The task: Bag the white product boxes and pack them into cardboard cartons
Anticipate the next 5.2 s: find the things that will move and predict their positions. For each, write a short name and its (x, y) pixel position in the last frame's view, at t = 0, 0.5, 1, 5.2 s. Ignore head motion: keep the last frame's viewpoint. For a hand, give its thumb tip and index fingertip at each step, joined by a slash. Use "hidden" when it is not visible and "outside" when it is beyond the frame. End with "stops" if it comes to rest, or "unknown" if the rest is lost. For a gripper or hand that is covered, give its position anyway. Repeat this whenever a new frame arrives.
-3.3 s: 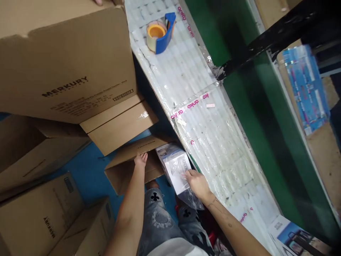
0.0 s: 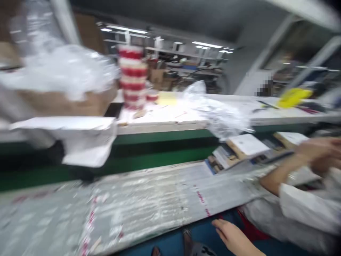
right hand: (215, 229)/(209, 229) (288, 150)/(272, 150) (267, 95)/(261, 99) (257, 189)/(250, 183)

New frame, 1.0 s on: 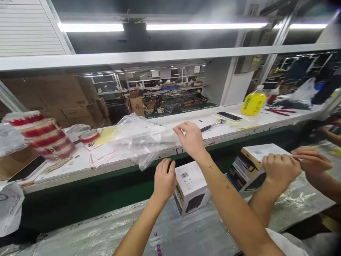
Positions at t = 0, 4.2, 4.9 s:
white speaker product box: (191, 188) (191, 188) (193, 181)
clear plastic bag: hidden outside (193, 244)
left hand: (170, 169)/(176, 162) outside/(150, 255) (202, 186)/(204, 180)
right hand: (173, 129)/(173, 133) outside outside

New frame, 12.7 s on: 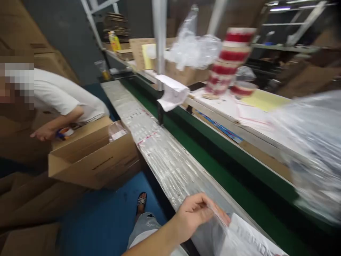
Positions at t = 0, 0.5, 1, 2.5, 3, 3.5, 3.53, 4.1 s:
open brown cardboard carton: (93, 158) (84, 154) (65, 172) hidden hidden hidden hidden hidden
white speaker product box: (251, 240) (129, 168) (95, 148) hidden hidden hidden hidden hidden
white speaker product box: hidden hidden hidden outside outside (278, 225) (277, 225) (303, 241)
clear plastic bag: (237, 236) (132, 161) (101, 140) hidden hidden hidden hidden hidden
left hand: (211, 213)/(214, 207) (81, 166)/(81, 166) (83, 179)/(79, 167) unknown

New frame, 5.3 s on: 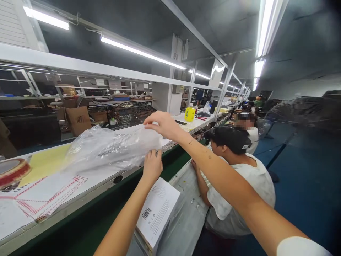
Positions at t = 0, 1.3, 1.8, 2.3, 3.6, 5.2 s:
clear plastic bag: (128, 144) (226, 253) (236, 255) outside outside outside
right hand: (145, 126)/(144, 127) outside (253, 205)/(246, 214) (241, 214)/(228, 200) unknown

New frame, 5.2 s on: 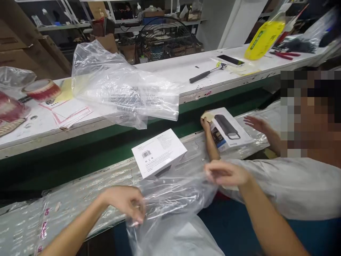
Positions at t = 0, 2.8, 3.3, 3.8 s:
white speaker product box: (159, 154) (163, 164) (151, 176) (131, 196)
clear plastic bag: (170, 206) (166, 165) (153, 177) (132, 198)
left hand: (141, 225)/(138, 226) (208, 125)/(224, 130) unknown
right hand: (213, 180)/(214, 182) (175, 138)/(174, 139) unknown

